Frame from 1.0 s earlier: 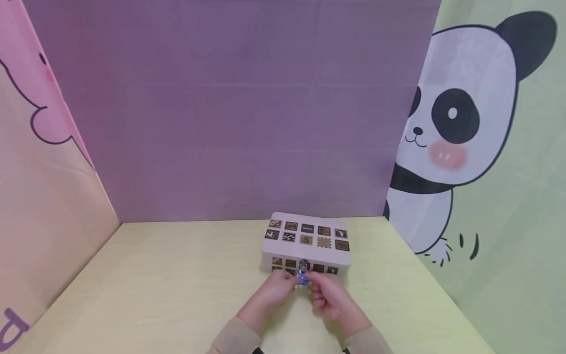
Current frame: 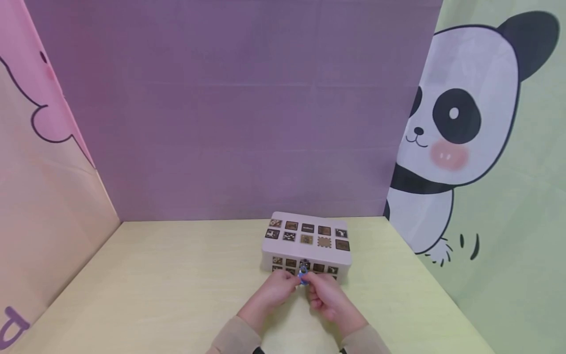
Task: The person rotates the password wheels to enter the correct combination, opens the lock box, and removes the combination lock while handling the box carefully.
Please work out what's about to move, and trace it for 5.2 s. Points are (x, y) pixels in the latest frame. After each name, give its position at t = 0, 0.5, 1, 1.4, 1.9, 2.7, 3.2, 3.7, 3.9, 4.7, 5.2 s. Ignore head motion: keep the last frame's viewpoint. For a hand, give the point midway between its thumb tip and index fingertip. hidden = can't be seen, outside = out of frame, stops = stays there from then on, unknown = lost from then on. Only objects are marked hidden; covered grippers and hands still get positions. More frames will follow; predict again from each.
right hand: (303, 278) (309, 275) (313, 272) (310, 275) (306, 279) (304, 279) (305, 280) (304, 279) (305, 279) (307, 277) (313, 271)

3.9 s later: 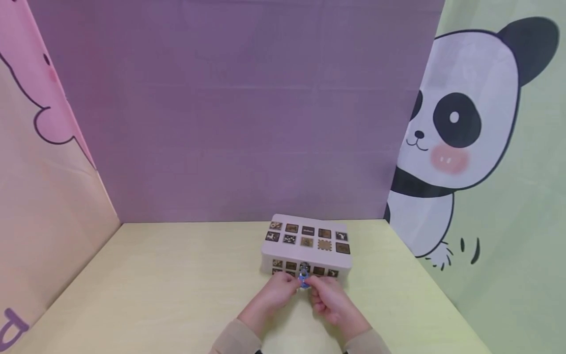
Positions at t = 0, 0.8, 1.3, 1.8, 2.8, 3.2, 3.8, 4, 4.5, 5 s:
right hand: (305, 282) (307, 280) (313, 274) (312, 275) (306, 283) stops

